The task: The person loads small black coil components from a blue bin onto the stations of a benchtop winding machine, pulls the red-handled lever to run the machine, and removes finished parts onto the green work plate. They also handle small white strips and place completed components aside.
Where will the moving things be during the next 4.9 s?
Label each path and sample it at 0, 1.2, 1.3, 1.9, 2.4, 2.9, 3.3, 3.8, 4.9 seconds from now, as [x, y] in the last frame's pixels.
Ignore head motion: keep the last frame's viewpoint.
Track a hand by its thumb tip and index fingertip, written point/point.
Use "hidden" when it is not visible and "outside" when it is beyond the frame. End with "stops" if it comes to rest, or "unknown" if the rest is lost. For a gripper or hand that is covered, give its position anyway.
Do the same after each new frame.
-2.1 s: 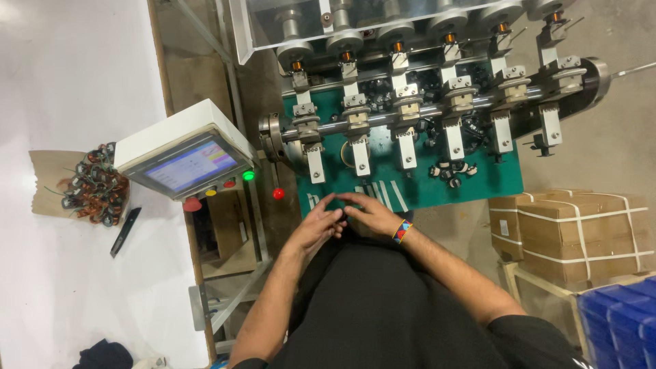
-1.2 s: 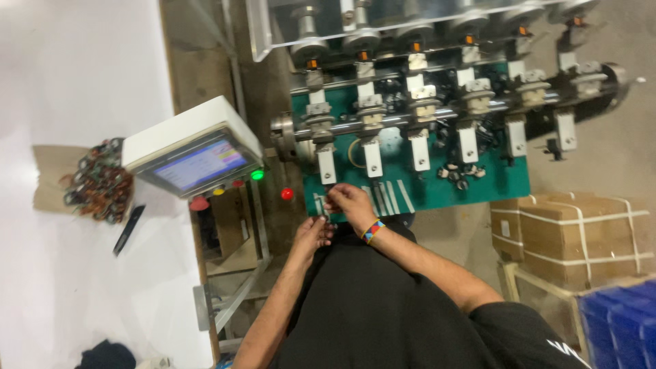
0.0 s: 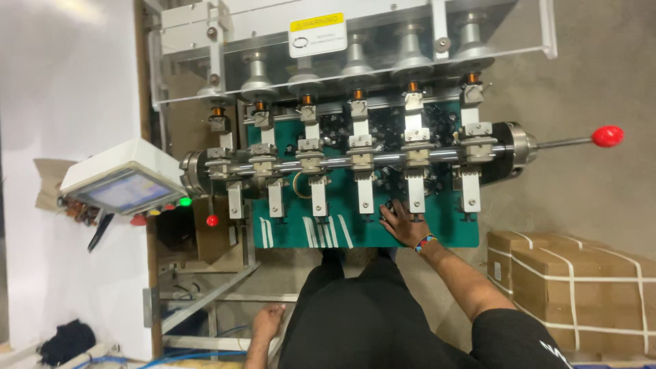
bunch of white-taped black coils: [393, 209] outside outside hidden hidden hidden hidden hidden hidden
left hand: [289, 299]/[285, 306] [292, 360]/[289, 356] [293, 361]/[293, 354] [319, 323]/[322, 320] [406, 317]/[392, 313] [490, 322]/[476, 310] [524, 293]/[510, 284] outside outside
right hand: [381, 221]/[380, 204] outside outside [368, 286]/[378, 274] outside outside outside outside outside

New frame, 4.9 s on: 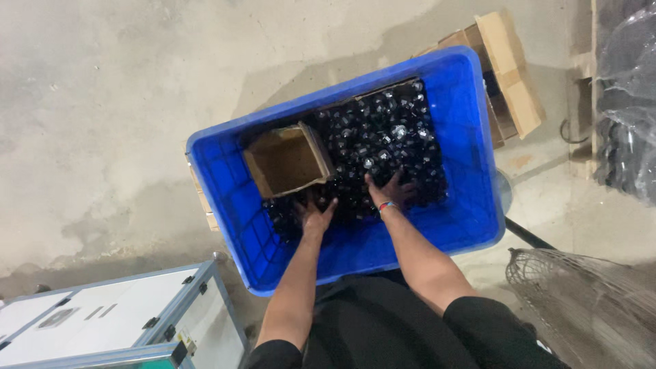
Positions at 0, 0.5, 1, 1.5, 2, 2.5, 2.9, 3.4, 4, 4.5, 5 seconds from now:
handful of black bobbins: hidden hidden [341, 208] [341, 201] [309, 198] [286, 159] [286, 159] [286, 159] [286, 159] [286, 159] hidden
handful of black bobbins: hidden hidden hidden hidden hidden hidden hidden hidden [333, 189] [326, 200] [279, 165]
left hand: [346, 193]/[313, 175] [339, 187]/[314, 178] [334, 184]/[318, 181] [330, 189]/[318, 187] [302, 196]/[300, 191] [259, 162]/[257, 157] [324, 188]/[296, 177] [329, 175]/[303, 167] [331, 171]/[323, 173] [318, 191]/[323, 190] [271, 175]/[262, 169]
right hand: [360, 171]/[402, 159] [344, 177]/[370, 174] [332, 185]/[347, 189] [324, 187]/[330, 189] [311, 197]/[310, 192] [305, 173]/[298, 165] [341, 167]/[367, 139] [318, 179]/[346, 150] [314, 180]/[333, 162] [322, 192]/[328, 186] [302, 168]/[298, 156]

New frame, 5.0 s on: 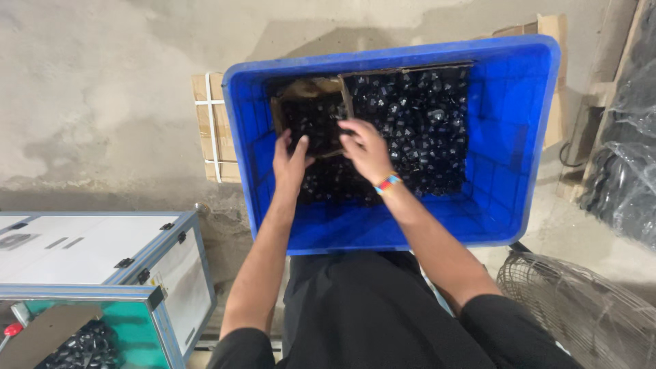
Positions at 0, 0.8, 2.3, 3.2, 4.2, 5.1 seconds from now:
small open cardboard box: [313, 118] [313, 118] [311, 117] [348, 236] [157, 355] [136, 364]
handful of black bobbins: hidden [352, 176] [314, 118] hidden hidden hidden
left hand: [302, 136]/[291, 128] [363, 163]/[338, 149] [283, 119]/[276, 118] [279, 237]/[279, 216] outside/[162, 348] outside/[124, 360]
right hand: [341, 136]/[338, 122] [345, 161]/[372, 155] [335, 125]/[354, 95] [350, 160]/[325, 172] [142, 333]/[140, 321] [132, 353]/[138, 328]

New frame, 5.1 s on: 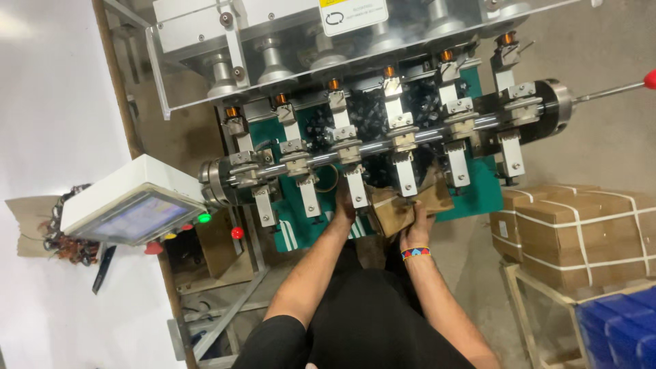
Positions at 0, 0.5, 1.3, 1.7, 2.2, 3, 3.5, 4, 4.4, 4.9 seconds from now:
small open cardboard box: [410, 203] [412, 211] [417, 207] [418, 207] [451, 223] outside hidden hidden hidden hidden
roll of white tape: [324, 177] [324, 177] [324, 177] [324, 177] [324, 177] [324, 177] [324, 177] [324, 177] [324, 177] [295, 216]
left hand: [357, 169]/[364, 164] [354, 184]/[357, 181] [353, 171]/[362, 177] [372, 179]/[376, 180] [389, 198]/[389, 203] [395, 215]/[391, 218] [381, 210]/[365, 194] [362, 184]/[354, 178] [341, 228]/[336, 220] [304, 236]/[290, 223]
right hand: [422, 197]/[431, 188] [421, 207]/[430, 202] [430, 203]/[450, 206] [440, 204]/[456, 199] [479, 232]/[466, 214] outside [408, 232]/[396, 210] [377, 203]/[366, 182] [329, 211]/[322, 203] [305, 230]/[301, 222]

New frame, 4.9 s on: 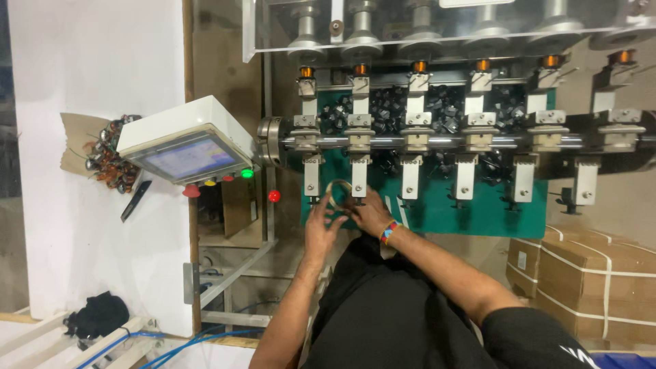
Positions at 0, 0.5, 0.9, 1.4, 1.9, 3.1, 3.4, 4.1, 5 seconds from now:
roll of white tape: [340, 195] [465, 251] [472, 265] [475, 250] [460, 266] [463, 260] [447, 252] [448, 251] [448, 256]
white tape strip: hidden hidden hidden hidden hidden [448, 240] [450, 224] stops
left hand: [342, 217]/[330, 201] [450, 254]/[449, 246] [458, 256]/[452, 247] [462, 215]/[462, 204] [451, 226]/[444, 223] [444, 222]/[442, 221] [448, 216]/[446, 202] [444, 209]/[440, 197] [432, 209]/[429, 211]
right hand: [347, 211]/[344, 203] [448, 260]/[452, 252] [458, 266]/[455, 260] [466, 235]/[454, 244] [446, 265]/[444, 261] [454, 251]/[441, 256] [434, 242]/[432, 249] [441, 230]/[430, 243] [442, 244]/[428, 252]

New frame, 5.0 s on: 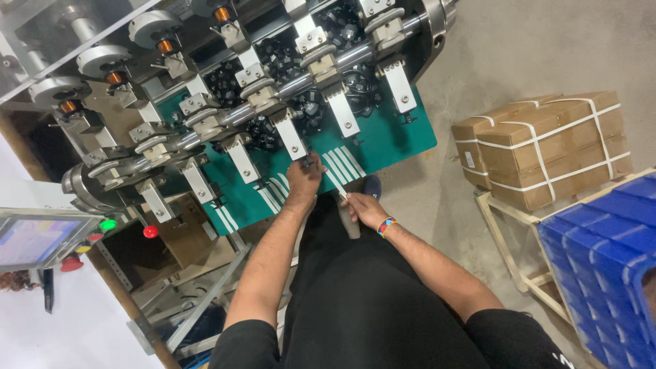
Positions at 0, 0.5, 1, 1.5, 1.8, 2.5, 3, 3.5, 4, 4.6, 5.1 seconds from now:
roll of white tape: [347, 200] [338, 210] [338, 204] [335, 205] [333, 202] [331, 204] [327, 207] [322, 219] [315, 208] [303, 187] [216, 168]
white tape strip: hidden hidden hidden hidden hidden hidden [306, 189] [293, 182] stops
left hand: [322, 161]/[320, 164] [336, 205]/[326, 196] [315, 168]/[303, 156] [313, 173]/[308, 167] [312, 178]/[299, 162] [303, 173]/[292, 161] [301, 174]/[295, 172] [322, 219]/[314, 213] [289, 171]/[282, 168] [296, 282]/[287, 281] [267, 241]/[263, 237]
right hand: [343, 190]/[338, 202] [326, 214]/[329, 210] [327, 192]/[328, 208] [329, 195]/[324, 209] [319, 197]/[324, 206] [317, 201]/[320, 209] [319, 199]/[314, 209] [308, 226]/[307, 217] [302, 203]/[306, 217] [302, 210]/[292, 202] [316, 211]/[309, 198]

